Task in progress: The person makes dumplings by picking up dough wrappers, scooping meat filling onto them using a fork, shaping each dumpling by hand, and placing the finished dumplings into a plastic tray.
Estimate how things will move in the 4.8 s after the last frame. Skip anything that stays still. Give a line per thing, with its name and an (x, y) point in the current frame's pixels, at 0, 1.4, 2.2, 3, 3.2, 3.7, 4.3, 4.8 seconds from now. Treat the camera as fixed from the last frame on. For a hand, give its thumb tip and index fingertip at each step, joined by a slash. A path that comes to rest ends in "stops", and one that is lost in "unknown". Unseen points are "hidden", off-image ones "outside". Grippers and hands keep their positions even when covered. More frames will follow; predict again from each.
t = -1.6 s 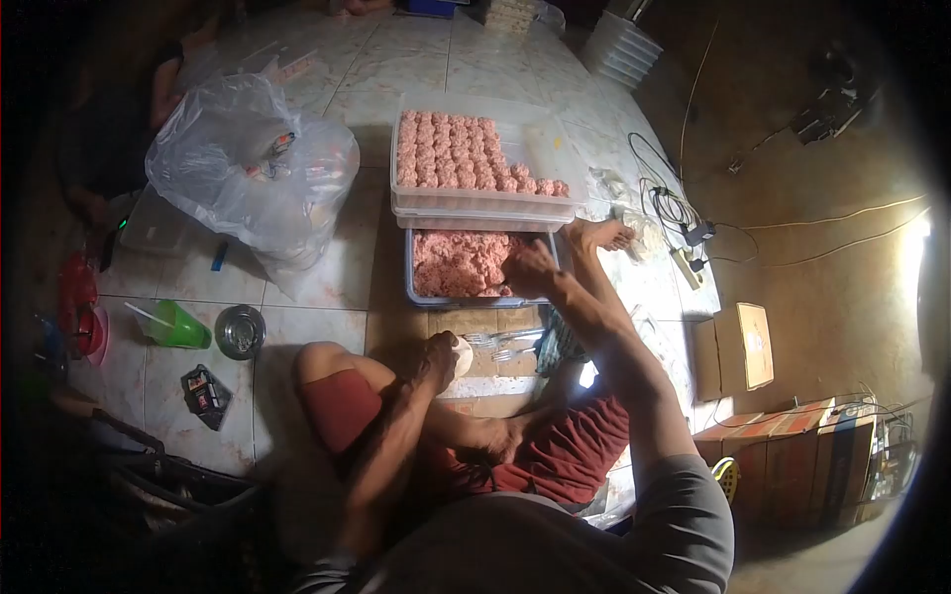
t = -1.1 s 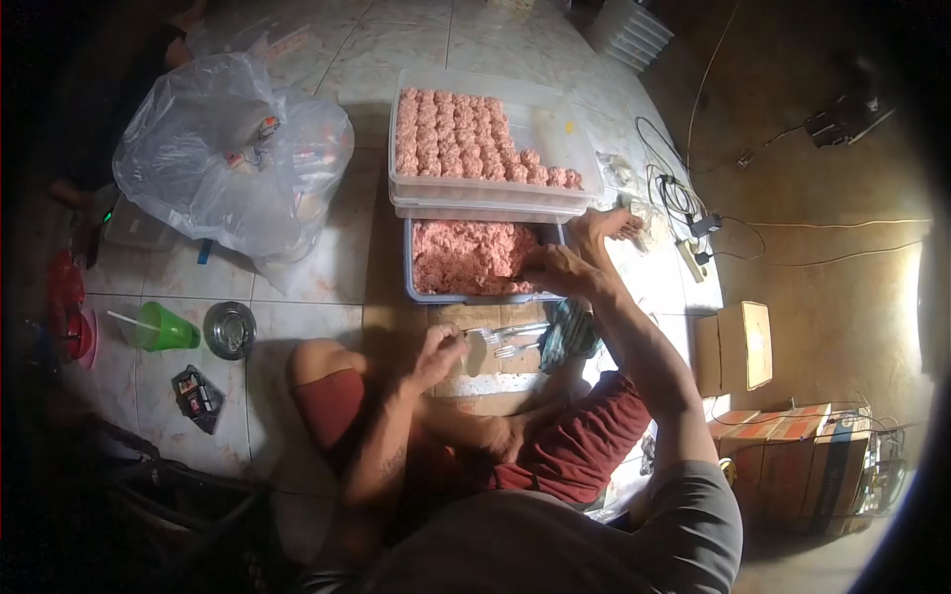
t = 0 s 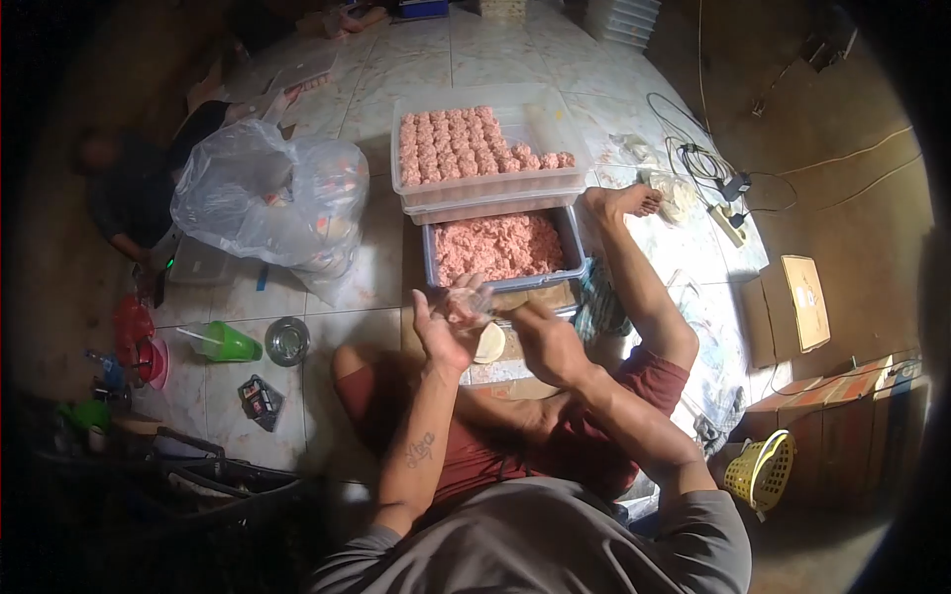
metal fork: (484, 310) (504, 284) (527, 305) (503, 312) (539, 319) (538, 315) (535, 324) (507, 324)
dumpling wrapper with meat filling: (467, 306) (492, 327) (480, 308) (483, 311) (468, 307) (474, 301) (450, 308) (478, 308)
left hand: (408, 290)/(467, 274) (480, 325)/(499, 311) (503, 317)/(490, 302) (525, 333)/(504, 305) (512, 319)/(483, 296) (507, 309)/(480, 284) (500, 329)/(481, 300) (524, 335)/(494, 303)
right hand: (528, 333)/(509, 312) (510, 310)/(505, 309) (547, 329)/(541, 316) (533, 341)/(528, 331) (550, 338)/(543, 336) (549, 344)/(542, 333) (546, 349)/(540, 335) (537, 347)/(527, 328)

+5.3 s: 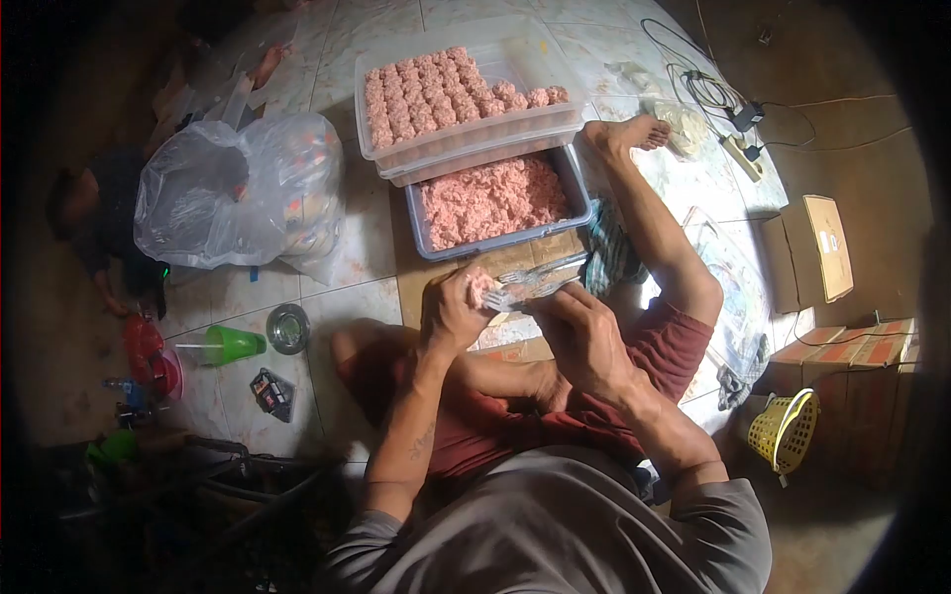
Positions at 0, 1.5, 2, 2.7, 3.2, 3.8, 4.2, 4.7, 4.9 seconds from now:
metal fork: (505, 303) (549, 284) (518, 274) (524, 284) (511, 269) (510, 271) (510, 275) (490, 281) (488, 288)
dumpling wrapper with meat filling: (478, 290) (452, 272) (474, 280) (476, 298) (462, 287) (456, 287) (449, 290) (467, 289) (464, 285)
left hand: (513, 293)/(484, 286) (491, 286)/(469, 274) (511, 294)/(491, 277) (486, 305)/(472, 282) (479, 291)/(461, 281) (481, 288)/(457, 283) (479, 297)/(456, 282) (488, 285)/(467, 287) (487, 284)/(467, 282)
right hand: (547, 317)/(537, 305) (567, 312)/(568, 305) (556, 302)/(546, 293) (550, 291)/(547, 287) (540, 275)/(540, 272) (531, 285)/(533, 279) (532, 289)/(528, 282) (538, 309)/(526, 298) (530, 315)/(518, 302)

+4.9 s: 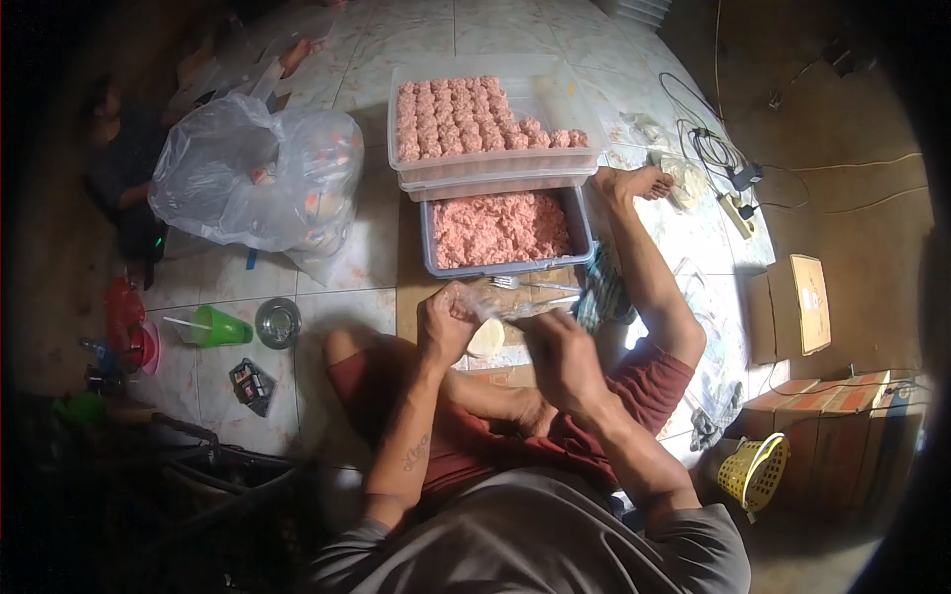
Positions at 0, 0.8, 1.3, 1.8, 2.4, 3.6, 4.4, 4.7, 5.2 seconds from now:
metal fork: (490, 310) (484, 252) (459, 242) (500, 301) (504, 321) (543, 226) (540, 228) (569, 214) (487, 325)
dumpling wrapper with meat filling: (464, 306) (445, 318) (457, 316) (459, 304) (463, 308) (546, 125) stops
left hand: (492, 306)/(473, 301) (465, 318)/(447, 312) (469, 318)/(451, 305) (477, 310)/(464, 301) (497, 316)/(482, 287) (430, 283)/(429, 287) (410, 274)/(479, 261) (378, 278)/(470, 245) (483, 355)/(464, 221)
right hand: (534, 339)/(523, 325) (504, 253)/(503, 251) (477, 236)/(481, 240) (539, 316)/(533, 311) (540, 342)/(534, 335) (544, 97)/(545, 97) (567, 208)/(574, 202) (570, 224)/(572, 207) (527, 339)/(522, 333)

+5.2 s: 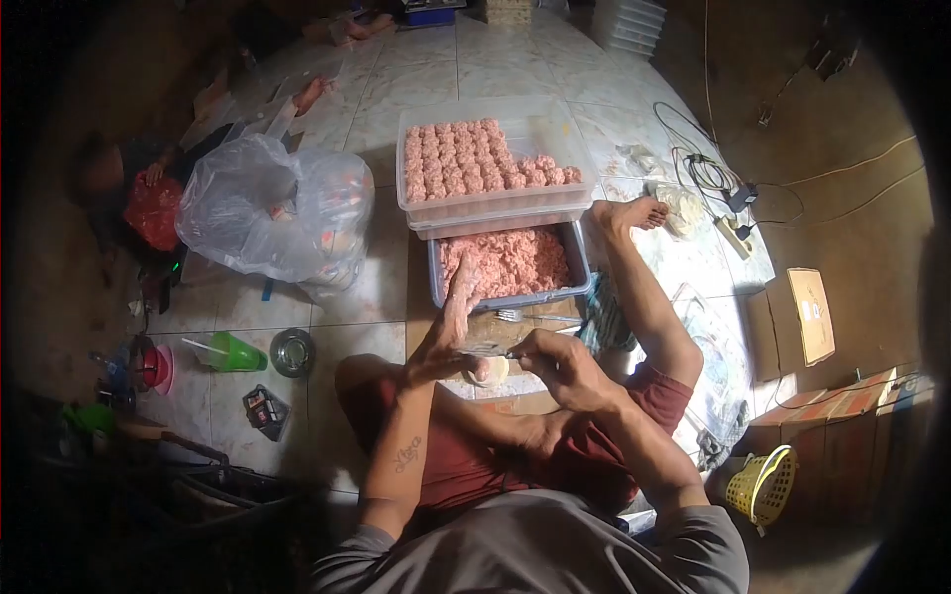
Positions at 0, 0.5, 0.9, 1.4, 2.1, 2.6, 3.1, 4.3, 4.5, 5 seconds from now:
metal fork: (487, 350) (470, 294) (563, 292) (557, 315) (532, 277) (526, 275) (534, 247) (457, 271) (475, 324) (472, 363)
dumpling wrapper with meat filling: (487, 367) (487, 367) (487, 367) (487, 367) (485, 352) (488, 363) (493, 294) (450, 360) (452, 350) (457, 346)
left hand: (482, 375)/(466, 256) (417, 354)/(470, 280) (458, 316)/(466, 316) (489, 371)/(490, 355) (501, 371)/(492, 361) (489, 347)/(483, 341) (446, 272)/(493, 268) (410, 334)/(458, 334) (406, 319)/(469, 318) (409, 327)/(460, 314)
right hand: (524, 362)/(520, 356) (509, 311)/(499, 297) (583, 312)/(582, 306) (574, 315)/(574, 318) (555, 264)/(555, 263) (541, 271)/(541, 268) (552, 260)/(546, 251) (483, 264)/(487, 269) (497, 316)/(484, 313) (504, 376)/(492, 365)

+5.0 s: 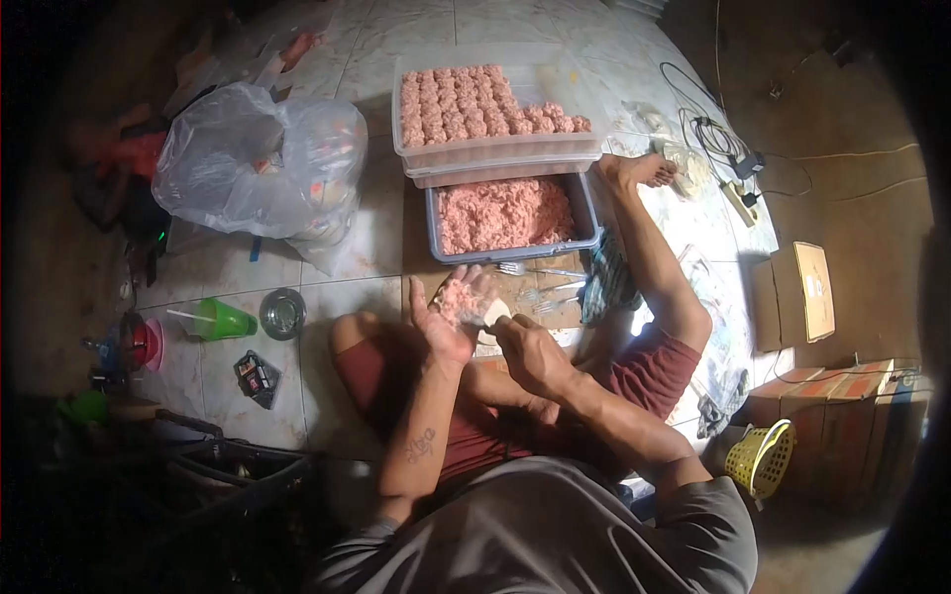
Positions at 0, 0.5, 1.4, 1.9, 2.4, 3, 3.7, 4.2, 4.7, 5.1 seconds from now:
metal fork: (475, 319) (501, 292) (535, 276) (539, 300) (526, 307) (527, 289) (523, 288) (538, 239) (533, 291) (532, 290)
dumpling wrapper with meat filling: (459, 301) (468, 308) (478, 286) (476, 288) (496, 290) (486, 267) (486, 288) (484, 299) (500, 297) (493, 290)
left hand: (407, 281)/(461, 267) (425, 276)/(488, 274) (507, 293)/(500, 276) (520, 294)/(504, 279) (534, 302)/(510, 273) (530, 286)/(501, 269) (511, 296)/(494, 272) (521, 316)/(503, 294) (524, 312)/(508, 291) (524, 301)/(507, 283)
right hand: (510, 334)/(497, 322) (538, 308)/(522, 298) (546, 293)/(536, 293) (547, 313)/(536, 314) (540, 323)/(528, 320) (537, 316)/(531, 302) (564, 313)/(554, 296) (550, 274)/(544, 276) (570, 320)/(564, 311) (566, 312)/(561, 306)

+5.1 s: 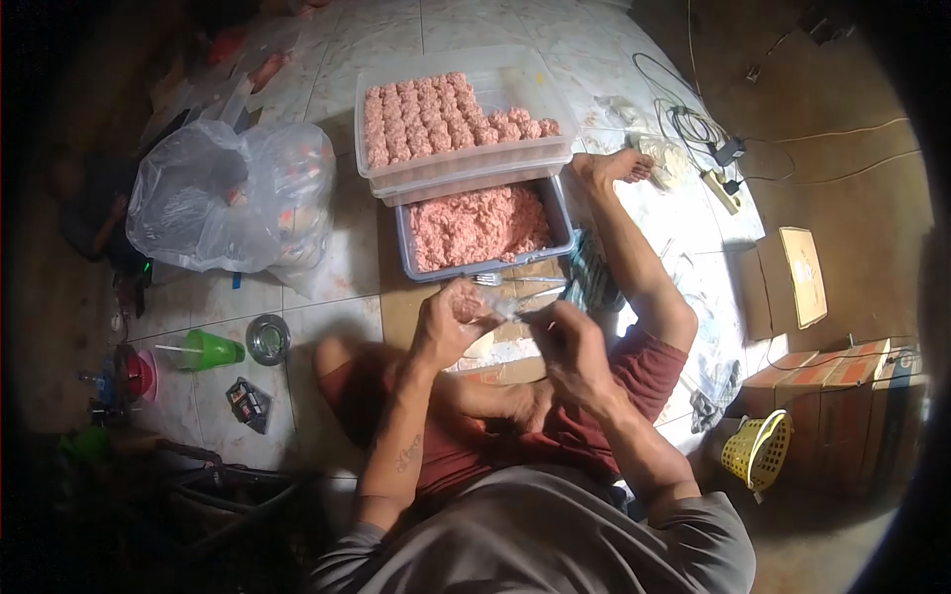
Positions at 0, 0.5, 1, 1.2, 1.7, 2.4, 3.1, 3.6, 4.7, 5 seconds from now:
metal fork: (502, 307) (506, 310) (519, 314) (508, 313) (620, 230) (619, 239) (532, 238) (533, 244) (500, 237) (533, 224)
dumpling wrapper with meat filling: (468, 306) (470, 312) (469, 322) (475, 309) (502, 131) (523, 102) (497, 119) stops
round dough wrapper: (473, 333) (473, 333) (473, 333) (473, 333) (473, 333) (473, 333) (473, 333) (474, 325) (456, 328) (464, 279)
left hand: (498, 317)/(480, 300) (497, 321)/(481, 307) (500, 330)/(484, 311) (505, 324)/(490, 304) (544, 147)/(530, 129) (556, 96)/(540, 84) (476, 337)/(472, 313) (479, 330)/(468, 323) (459, 317)/(470, 317) (420, 251)/(471, 248)
right hand: (538, 327)/(534, 321) (535, 333)/(534, 330) (536, 341)/(534, 335) (537, 336)/(534, 329) (631, 254)/(629, 251) (630, 263)/(625, 263) (549, 216)/(553, 207) (534, 227)/(540, 224) (536, 211)/(526, 200) (549, 226)/(545, 219)

